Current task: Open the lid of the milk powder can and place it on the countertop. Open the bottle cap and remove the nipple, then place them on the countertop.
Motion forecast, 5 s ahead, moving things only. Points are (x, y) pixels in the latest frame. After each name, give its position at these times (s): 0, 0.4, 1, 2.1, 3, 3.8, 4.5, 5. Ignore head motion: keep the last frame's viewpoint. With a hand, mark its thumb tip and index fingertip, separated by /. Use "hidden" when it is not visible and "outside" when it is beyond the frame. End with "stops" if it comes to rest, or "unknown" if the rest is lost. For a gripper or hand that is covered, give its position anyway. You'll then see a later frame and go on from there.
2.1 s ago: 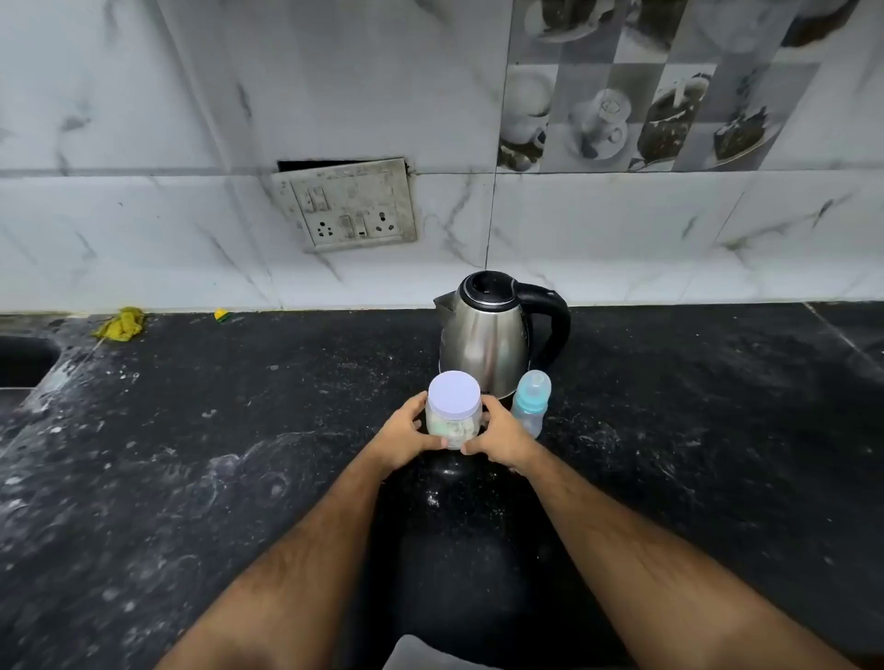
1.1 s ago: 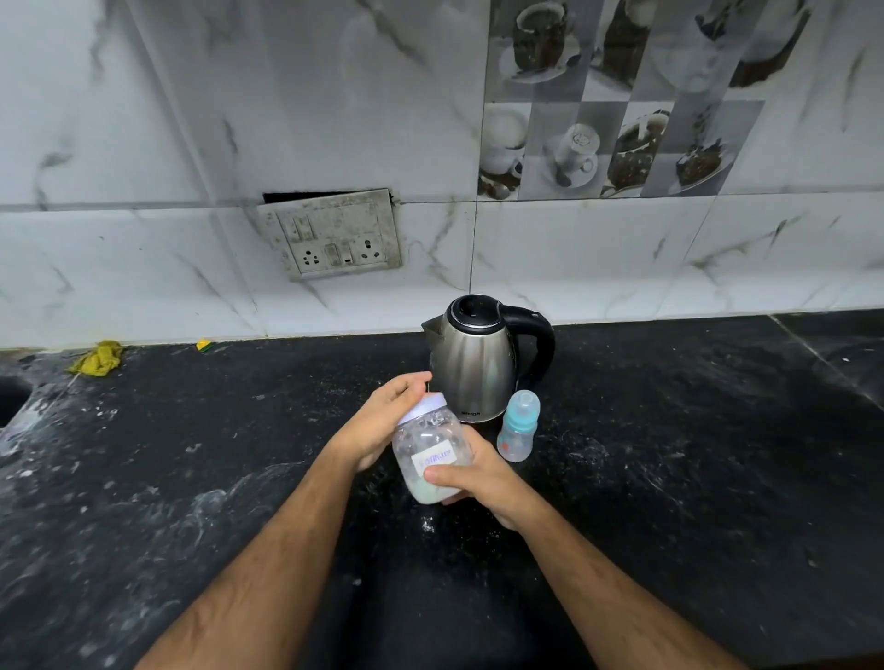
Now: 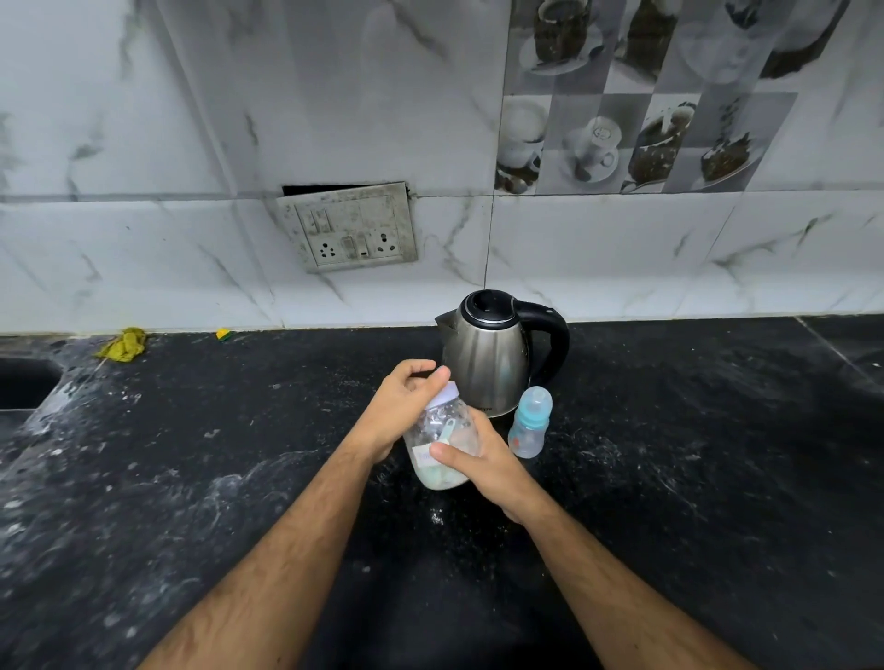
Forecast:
clear milk powder jar: (441, 445) (455, 450) (447, 455) (446, 459) (446, 457) (397, 460) stops
lavender jar lid: (438, 392) (447, 404) (440, 409) (423, 397) (356, 468) (349, 474) stops
left hand: (449, 370)/(441, 368) (432, 422)/(421, 381) (438, 431)/(416, 376) (440, 403)/(428, 390) (362, 472)/(338, 469) (366, 473)/(374, 455) (381, 512)/(380, 501) (504, 451)/(498, 432)
right hand: (426, 455)/(446, 413) (442, 466)/(463, 421) (430, 474)/(459, 422) (431, 490)/(459, 433) (428, 490)/(458, 436) (383, 500)/(408, 443) (435, 505)/(459, 444) (535, 463)/(554, 445)

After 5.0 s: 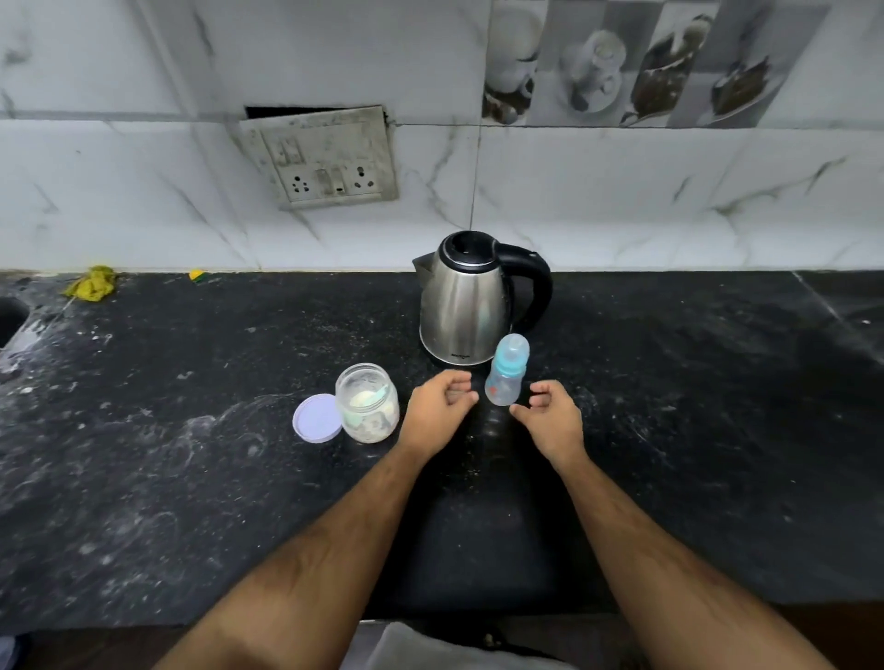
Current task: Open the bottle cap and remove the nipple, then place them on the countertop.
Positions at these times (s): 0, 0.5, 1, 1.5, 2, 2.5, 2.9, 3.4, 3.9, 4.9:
clear baby bottle: (503, 385) (503, 388) (526, 402) (537, 407) (543, 428) (595, 413) (594, 407) (575, 407) (551, 388) (538, 381)
clear dome bottle cap: (512, 348) (512, 348) (533, 341) (544, 345) (546, 350) (531, 372) (531, 390) (541, 391) stops
nipple with blue ring: (510, 362) (509, 363) (530, 364) (542, 369) (548, 387) (608, 377) (606, 369) (589, 364) (554, 339) (541, 335)
left hand: (476, 398)/(471, 379) (517, 374)/(491, 338) (540, 359)/(532, 339) (551, 363)/(547, 336) (555, 365)/(542, 341) (541, 390)/(528, 363) (538, 411)/(530, 379) (548, 351)/(553, 350) (547, 341)/(553, 344) (545, 337)/(553, 333)
right hand: (508, 411)/(529, 393) (497, 396)/(506, 372) (520, 401)/(516, 380) (529, 400)/(527, 379) (530, 427)/(538, 402) (583, 408)/(600, 388) (582, 402)/(600, 379) (564, 399)/(574, 378) (540, 390)/(529, 380) (525, 387)/(531, 382)

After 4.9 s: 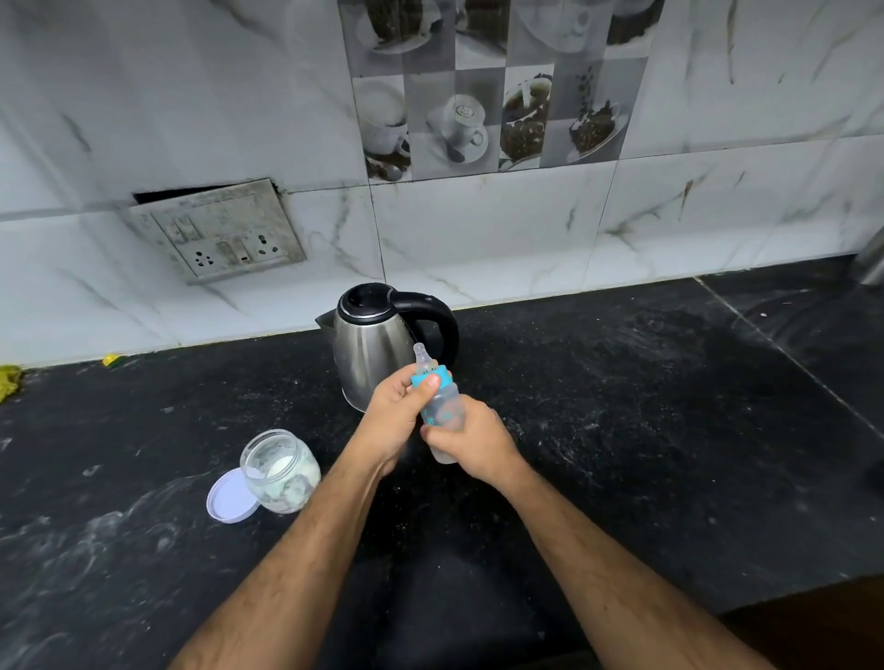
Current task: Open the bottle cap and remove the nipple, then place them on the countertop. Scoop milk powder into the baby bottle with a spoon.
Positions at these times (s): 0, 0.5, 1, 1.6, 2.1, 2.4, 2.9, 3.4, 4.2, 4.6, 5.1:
clear baby bottle: (443, 421) (450, 424) (457, 413) (460, 418) (457, 421) (443, 429) (458, 433) (482, 435) (444, 456) (364, 488) (338, 499)
nipple with blue ring: (431, 377) (438, 375) (446, 369) (446, 372) (444, 376) (429, 380) (408, 383) (409, 437) stops
left hand: (437, 378)/(446, 372) (441, 378)/(457, 374) (461, 376)/(454, 369) (455, 377)/(460, 365) (439, 381)/(451, 373) (449, 385)/(448, 388) (427, 386)/(424, 386) (423, 455)/(409, 428) (407, 474)/(408, 461) (346, 514)/(353, 490) (330, 528)/(332, 505)
right hand: (424, 431)/(436, 423) (429, 428)/(429, 430) (436, 421)/(452, 408) (437, 426)/(443, 419) (435, 431)/(443, 419) (423, 427)/(444, 408) (438, 443)/(460, 420) (470, 450)/(483, 423) (434, 474)/(443, 440) (358, 512)/(364, 473) (332, 531)/(345, 482)

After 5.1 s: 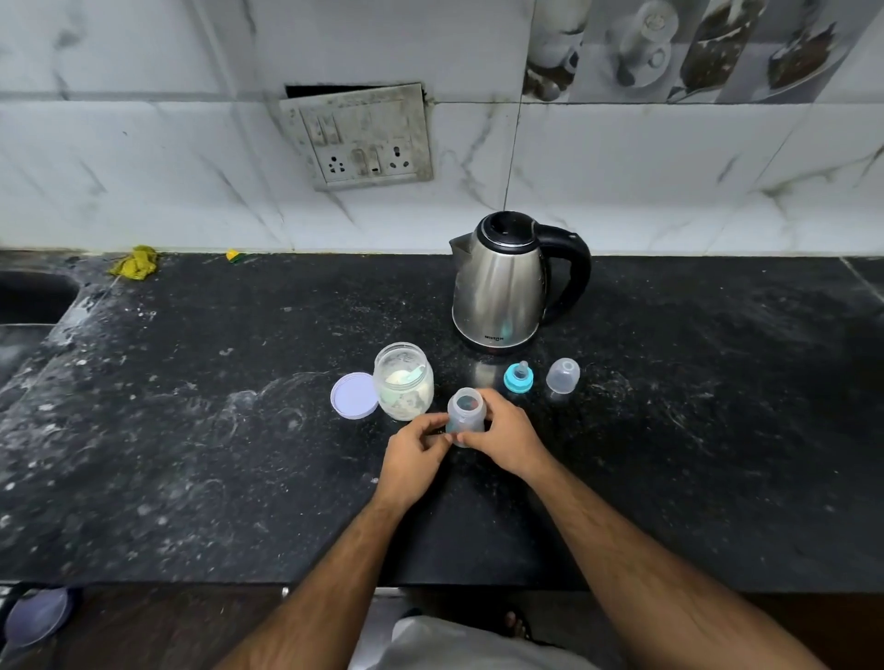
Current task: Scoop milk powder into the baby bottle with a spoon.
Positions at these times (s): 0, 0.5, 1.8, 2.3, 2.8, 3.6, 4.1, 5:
left hand: (448, 440)/(450, 421) (395, 422)/(393, 410) (418, 396)/(392, 356) (419, 396)/(392, 355) (424, 405)/(395, 355) (427, 395)/(396, 358) (431, 402)/(396, 358) (425, 397)/(389, 358)
right hand: (453, 444)/(463, 403) (503, 406)/(495, 380) unknown

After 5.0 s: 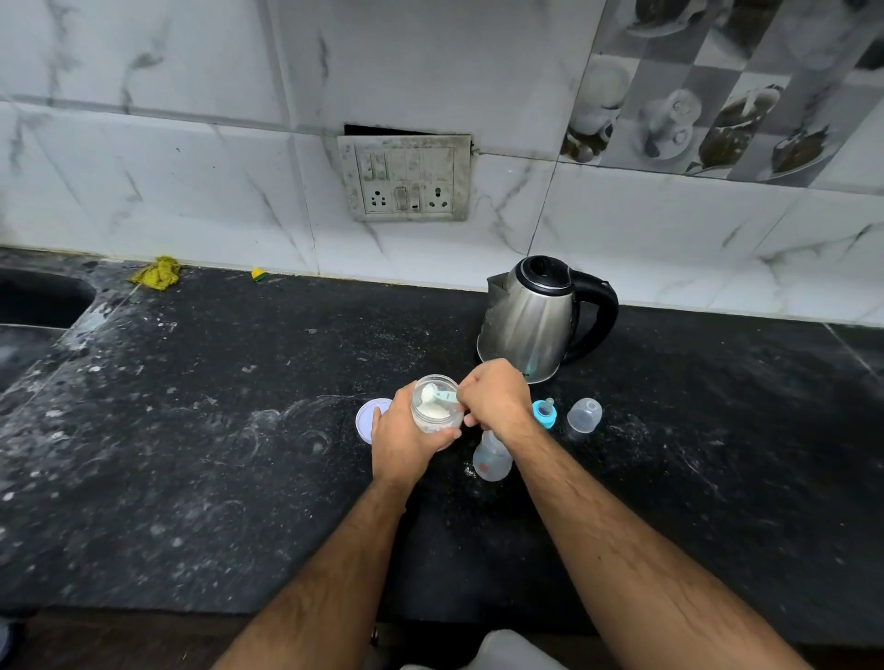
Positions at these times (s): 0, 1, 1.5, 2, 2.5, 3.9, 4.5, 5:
clear baby bottle: (493, 456) (493, 456) (500, 451) (501, 447) (510, 448) (502, 446) stops
pale blue measuring scoop: (441, 395) (516, 408) (523, 433) (527, 437) (529, 430) (530, 410) (440, 391) hidden
left hand: (462, 427)/(426, 386) (455, 452)/(404, 397) (517, 477)/(485, 421) (516, 464)/(503, 423) (527, 460)/(509, 420) (513, 467)/(487, 416) (434, 436)/(401, 402) (459, 433)/(425, 389)
right hand: (470, 398)/(456, 400) (553, 425)/(544, 425) (558, 451)/(553, 451) (555, 448)/(547, 441) (562, 445)/(555, 449) (562, 431)/(556, 423) (477, 378)/(460, 386) (442, 389)/(438, 388)

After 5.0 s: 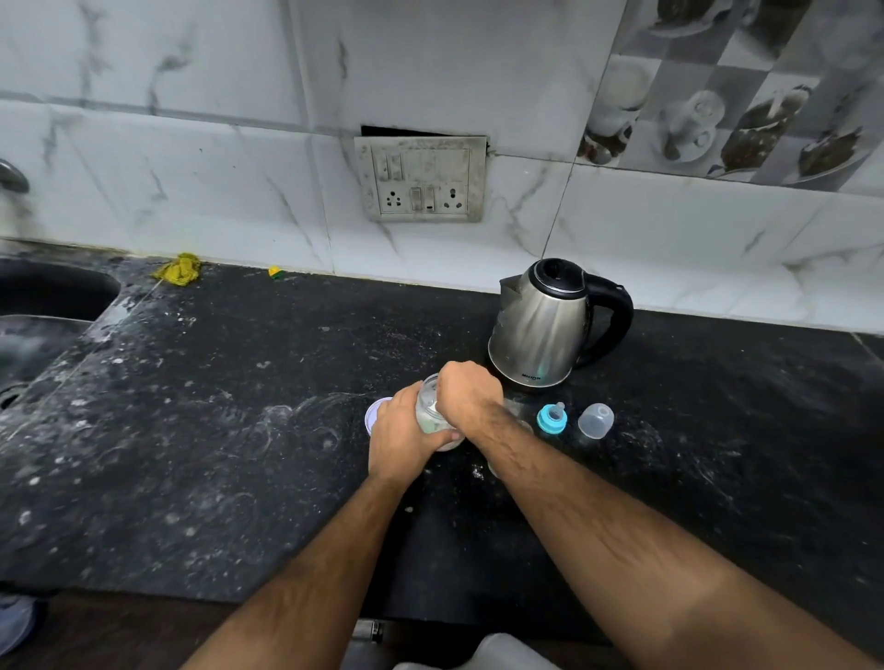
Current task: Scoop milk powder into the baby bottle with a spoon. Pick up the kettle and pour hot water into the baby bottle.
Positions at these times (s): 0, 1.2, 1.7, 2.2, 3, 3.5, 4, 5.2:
clear baby bottle: (508, 452) (508, 452) (512, 440) (514, 435) (515, 434) (515, 433) (501, 442) (494, 458)
steel kettle with black handle: (543, 325) (543, 325) (543, 325) (546, 323) (554, 312) (663, 323) (632, 468) (639, 512)
left hand: (467, 435)/(435, 389) (521, 484)/(483, 428) (542, 464)/(518, 431) (540, 458)/(524, 424) (539, 457)/(522, 424) (539, 459)/(520, 427) (522, 471)/(504, 434) (502, 490)/(505, 443)
right hand: (452, 390)/(448, 388) (586, 372)/(585, 382) (598, 348)/(635, 318) (594, 325)/(596, 313) (589, 311)/(596, 307) (712, 328)/(739, 333) (702, 487)/(725, 501) (688, 483)/(697, 484)

